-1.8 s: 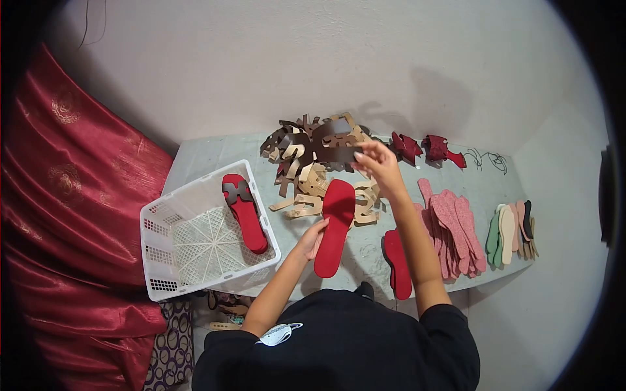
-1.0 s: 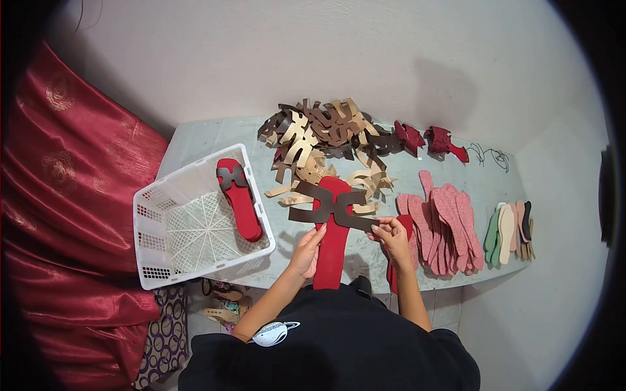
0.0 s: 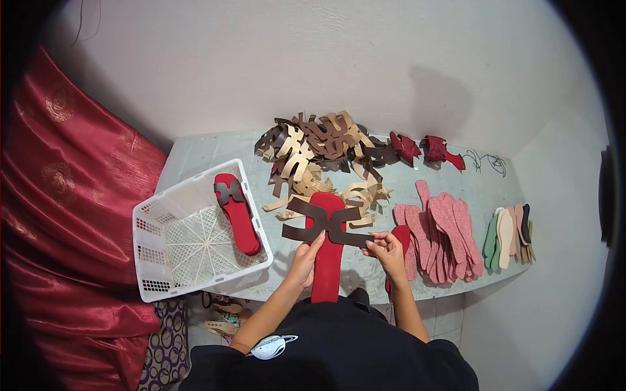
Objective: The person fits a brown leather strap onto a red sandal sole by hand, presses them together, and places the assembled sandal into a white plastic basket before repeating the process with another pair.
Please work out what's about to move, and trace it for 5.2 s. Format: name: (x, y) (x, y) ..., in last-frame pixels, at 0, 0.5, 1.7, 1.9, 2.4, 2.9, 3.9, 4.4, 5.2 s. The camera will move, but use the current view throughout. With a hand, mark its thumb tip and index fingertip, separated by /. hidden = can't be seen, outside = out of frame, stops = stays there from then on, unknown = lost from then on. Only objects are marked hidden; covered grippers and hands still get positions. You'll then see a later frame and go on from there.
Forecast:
red sandal sole: (328, 249) (327, 251) (325, 246) (318, 229) (309, 267) stops
dark brown H-shaped leather strap: (328, 225) (327, 226) (326, 222) (310, 239) (325, 266) stops
left hand: (322, 237)/(330, 235) (325, 227)/(329, 222) (320, 224)/(320, 216) (323, 229)/(326, 211) (323, 267)/(330, 257) stops
right hand: (369, 243)/(371, 236) (368, 246)/(370, 237) (365, 248)/(370, 232) (369, 245)/(374, 231) (357, 279)/(353, 265) (348, 276)/(344, 272) (337, 264)/(336, 260) (337, 266)/(345, 248) (342, 269)/(338, 263)

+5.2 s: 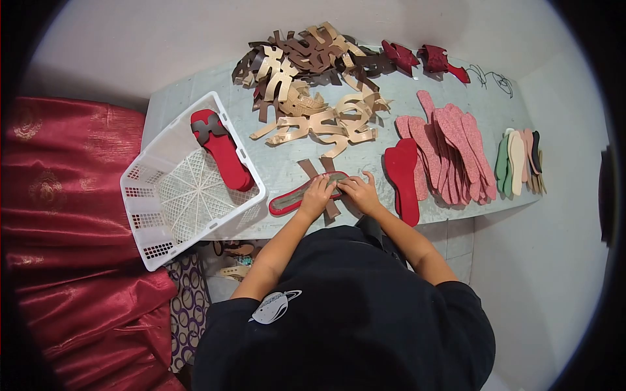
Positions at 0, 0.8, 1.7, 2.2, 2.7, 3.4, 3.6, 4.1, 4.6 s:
left hand: (329, 192)/(333, 182) (321, 183)/(329, 163) (330, 162)/(325, 160) (335, 167)/(330, 167) (334, 180)/(333, 177) (333, 191)/(336, 173) (330, 191)/(333, 174) (331, 219)/(329, 193) (328, 227)/(329, 205)

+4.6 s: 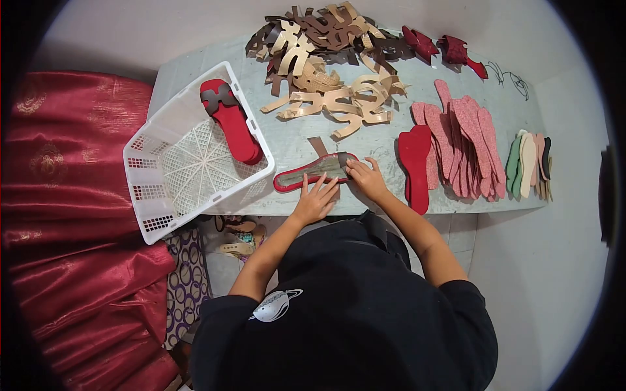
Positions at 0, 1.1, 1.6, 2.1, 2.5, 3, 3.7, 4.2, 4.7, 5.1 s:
left hand: (336, 207)/(339, 184) (335, 176)/(338, 172) (333, 163)/(335, 160) (330, 163)/(333, 156) (331, 163)/(330, 154) (333, 165)/(317, 139) (334, 166)/(298, 143) (334, 165)/(309, 144) (336, 164)/(321, 152) (332, 164)/(320, 153)

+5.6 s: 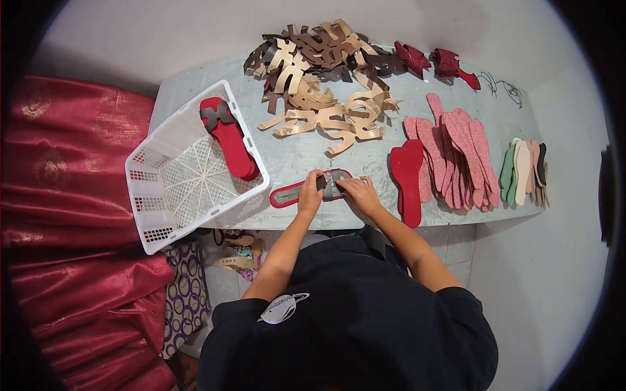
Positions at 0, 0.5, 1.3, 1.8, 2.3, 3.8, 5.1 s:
red sandal sole: (309, 189) (309, 189) (308, 189) (306, 188) (304, 185) (324, 189) (307, 194)
dark brown H-shaped leather strap: (329, 184) (330, 185) (329, 185) (328, 183) (324, 176) (331, 166) (310, 166)
left hand: (323, 183)/(319, 173) (322, 183)/(320, 176) (330, 202)/(324, 185) (329, 201)/(324, 182) (325, 181)/(319, 174) (335, 173)/(330, 171) (315, 171)/(299, 146)
right hand: (345, 194)/(340, 182) (345, 195)/(339, 182) (345, 195)/(340, 182) (344, 194)/(339, 182) (337, 181)/(336, 172) (341, 167)/(333, 157) (318, 163)/(310, 149)

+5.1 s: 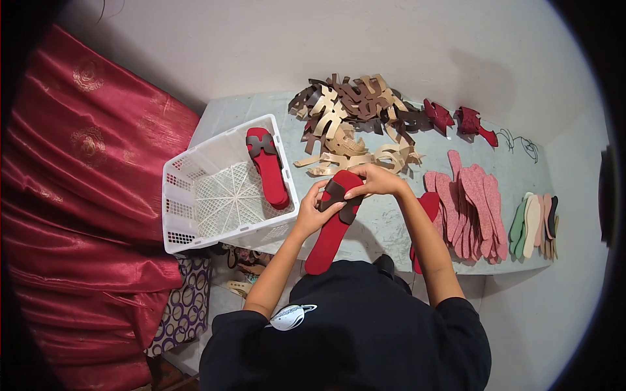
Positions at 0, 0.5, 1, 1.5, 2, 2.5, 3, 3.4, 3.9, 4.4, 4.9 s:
red sandal sole: (333, 224) (304, 196) (263, 163) (269, 166) stops
dark brown H-shaped leather strap: (339, 200) (298, 170) (252, 138) (261, 143) stops
left hand: (342, 205)/(332, 183) (300, 173)/(283, 154) (251, 138)/(235, 129) (263, 142)/(247, 134) (263, 144)/(247, 138) (263, 144)/(250, 139) (264, 145)/(248, 140) (263, 146)/(242, 139) (266, 148)/(241, 139) (384, 196)/(375, 168) (408, 224)/(398, 215)
right hand: (347, 198)/(341, 186) (337, 161)/(328, 158) (314, 187)/(308, 181) (301, 204)/(295, 190) (284, 216)/(280, 196) (274, 227)/(274, 198) (283, 226)/(274, 197) (289, 214)/(275, 198) (296, 225)/(287, 198) (397, 219)/(407, 201) (412, 253)/(428, 237)

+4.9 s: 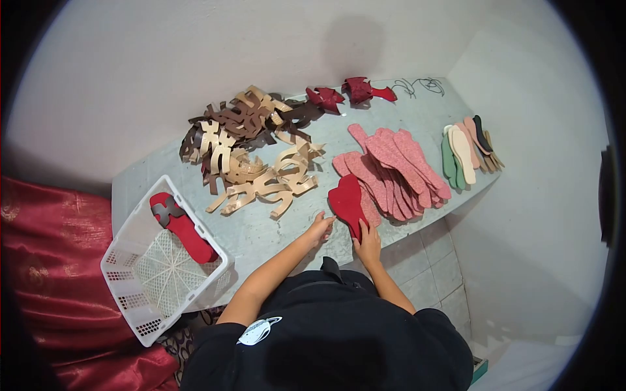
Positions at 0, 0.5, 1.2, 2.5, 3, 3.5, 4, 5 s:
red sandal sole: (351, 207) (346, 198) (277, 195) (228, 193) (228, 196) (257, 218) (278, 237) (281, 232)
dark brown H-shaped leather strap: hidden hidden hidden (285, 125) (264, 119) (293, 187) (296, 196) (265, 198)
left hand: (336, 217)/(324, 212) (323, 211)/(323, 207) (280, 204)/(284, 201) (225, 199)/(229, 194) (224, 200)/(231, 195) (253, 211)/(260, 213) (272, 229)/(281, 228) (278, 238)/(281, 236)
right hand: (354, 240)/(361, 219) (349, 226)/(358, 207) (290, 224)/(293, 201) (270, 145)/(264, 135) (273, 114)/(267, 110) (283, 130)/(280, 167) (273, 154)/(261, 158) (296, 213)/(295, 182)

